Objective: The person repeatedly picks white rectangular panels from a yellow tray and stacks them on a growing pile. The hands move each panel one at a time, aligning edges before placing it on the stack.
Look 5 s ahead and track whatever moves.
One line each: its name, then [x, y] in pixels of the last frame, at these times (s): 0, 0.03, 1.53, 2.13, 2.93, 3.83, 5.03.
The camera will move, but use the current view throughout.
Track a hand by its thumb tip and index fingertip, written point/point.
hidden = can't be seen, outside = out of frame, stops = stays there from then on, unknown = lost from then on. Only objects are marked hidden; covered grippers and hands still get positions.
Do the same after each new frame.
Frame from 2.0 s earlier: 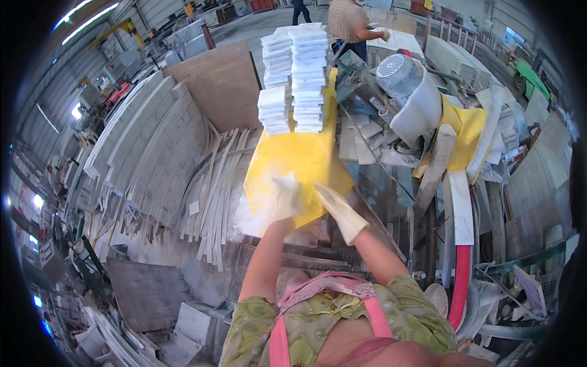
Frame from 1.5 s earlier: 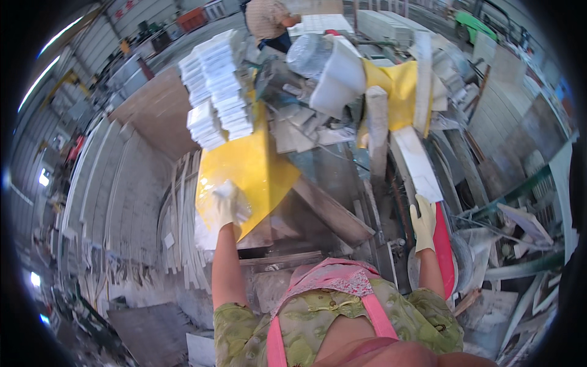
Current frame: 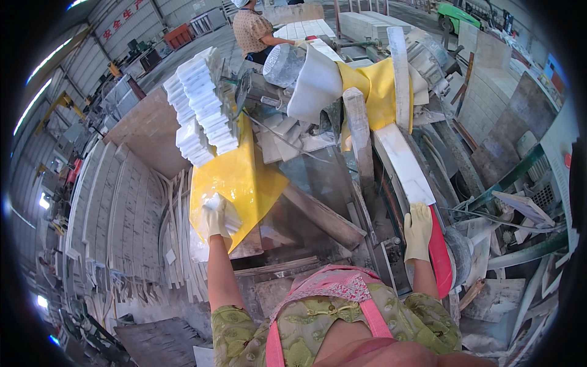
white marble tile: [419, 193] [419, 193] [424, 207] [421, 197] [413, 181] [261, 188] [233, 223]
right hand: [409, 214]/[414, 205] [410, 214]/[414, 205] [420, 222]/[422, 203] [417, 216]/[415, 195] [413, 199]/[407, 178] [269, 186]/[268, 180] [231, 230]/[232, 211]

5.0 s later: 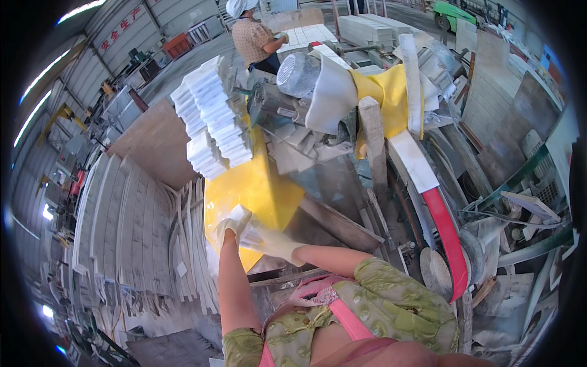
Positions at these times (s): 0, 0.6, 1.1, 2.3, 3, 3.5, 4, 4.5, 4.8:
small stack of white marble tiles: [240, 224] [243, 225] [238, 229] [191, 133] [193, 132] [192, 135] stops
left hand: [249, 213]/[237, 215] [248, 221]/[239, 229] [237, 236]/[235, 224] [184, 130]/[193, 130] [187, 133]/[193, 139] [184, 135]/[191, 144] [175, 136]/[178, 139] [225, 213]/[220, 205] [263, 238]/[245, 216]
right hand: [250, 244]/[250, 225] [260, 247]/[256, 234] [261, 235]/[260, 227] [258, 227]/[257, 213] [259, 227]/[257, 214] [258, 227]/[256, 214] [256, 227]/[255, 217] [258, 226]/[257, 216] [268, 219]/[266, 209]

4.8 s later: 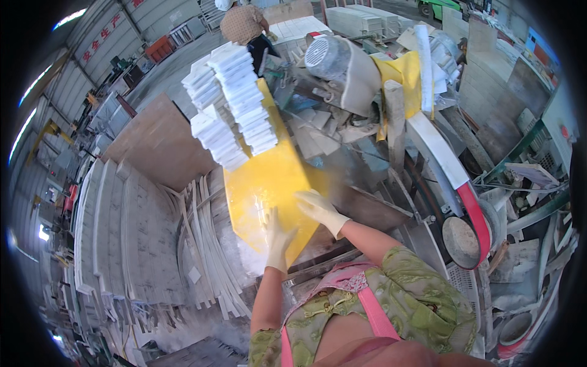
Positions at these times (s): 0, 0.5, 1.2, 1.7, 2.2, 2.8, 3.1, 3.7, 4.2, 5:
white marble tile: [458, 177] [458, 177] [458, 177] [458, 177] [458, 177] [458, 177] [458, 177] [458, 177] [465, 197] [466, 194]
left hand: [296, 226]/[273, 206] [294, 223]/[275, 213] stops
right hand: [302, 206]/[298, 195] [448, 193]/[450, 185] [440, 190]/[448, 178] [442, 191]/[449, 179] [444, 192]/[450, 181] [445, 193]/[451, 185] [447, 193]/[452, 186] [449, 196]/[453, 189] [462, 212]/[460, 193] [460, 197]/[462, 181]

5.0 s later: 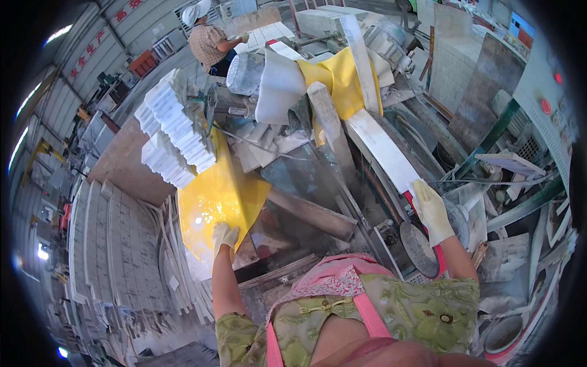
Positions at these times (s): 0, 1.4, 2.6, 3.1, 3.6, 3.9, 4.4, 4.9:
white marble tile: [421, 195] [224, 212] [214, 235] stops
left hand: [237, 228]/[224, 227] [222, 222]/[214, 223] [215, 227]/[211, 229] [213, 228]/[210, 230] [216, 228]/[212, 231] [213, 227]/[207, 230] stops
right hand: [413, 200]/[413, 182] [239, 208]/[238, 208] [391, 181]/[398, 167] [390, 184]/[397, 171] [392, 186]/[398, 175] [392, 187]/[399, 176] [394, 187]/[402, 177] [396, 188]/[403, 180]

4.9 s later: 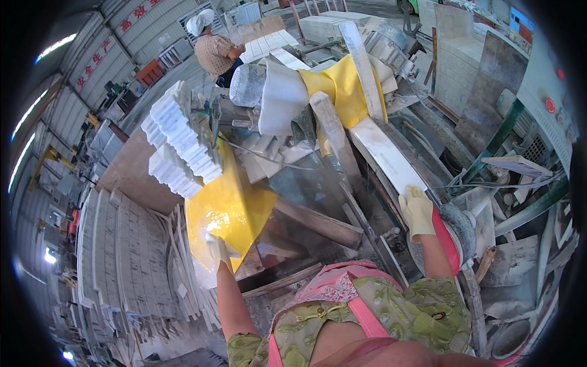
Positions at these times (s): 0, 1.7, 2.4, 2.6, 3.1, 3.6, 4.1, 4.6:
white marble tile: [220, 244] [221, 247] [223, 245] [223, 244] [216, 239] [220, 232] [218, 235] [222, 230]
white marble tile: [415, 187] [398, 173] [391, 154] [330, 177] [211, 228] hidden hidden hidden
left hand: [219, 236]/[213, 239] [224, 239]/[220, 240] [223, 240]/[227, 241] [222, 239]/[221, 243] [213, 232]/[217, 237] [224, 230]/[216, 233] [221, 230]/[214, 233] [226, 227]/[215, 227]
right hand: [402, 196]/[409, 188] [404, 188]/[395, 169] [398, 156]/[399, 145] [343, 163]/[342, 160] [215, 228]/[220, 224] [249, 217]/[247, 218] [392, 176]/[397, 164] [394, 184]/[400, 173]

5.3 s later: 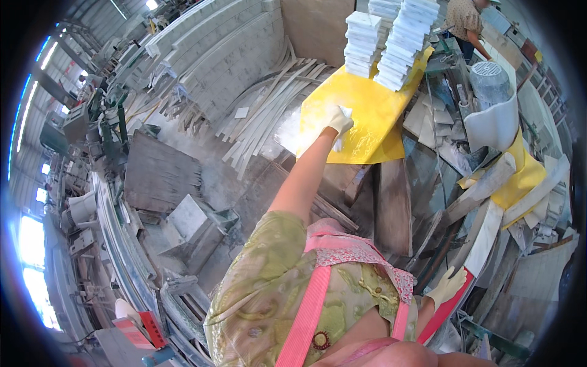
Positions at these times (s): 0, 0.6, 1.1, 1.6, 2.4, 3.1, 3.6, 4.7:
white marble tile: [342, 121] [345, 119] [326, 122] [321, 123] [339, 126] [334, 128] [321, 125] [332, 123]
white marble tile: [474, 264] [474, 264] [474, 264] [476, 262] [355, 127] hidden hidden hidden
white marble tile: hidden hidden hidden hidden [480, 253] [480, 253] [480, 253] [452, 301]
left hand: [349, 122]/[338, 108] [348, 118]/[344, 116] [337, 112]/[332, 106] [336, 116]/[333, 111] [359, 115]/[340, 113] [346, 119]/[332, 108] [331, 117]/[320, 107] [343, 115]/[332, 104]
right hand: [453, 268]/[463, 268] [453, 269]/[463, 270] [453, 278]/[460, 275] [466, 267]/[476, 258] [350, 123]/[353, 120] [478, 211]/[484, 211] [475, 216]/[488, 213] [429, 307]/[451, 291]

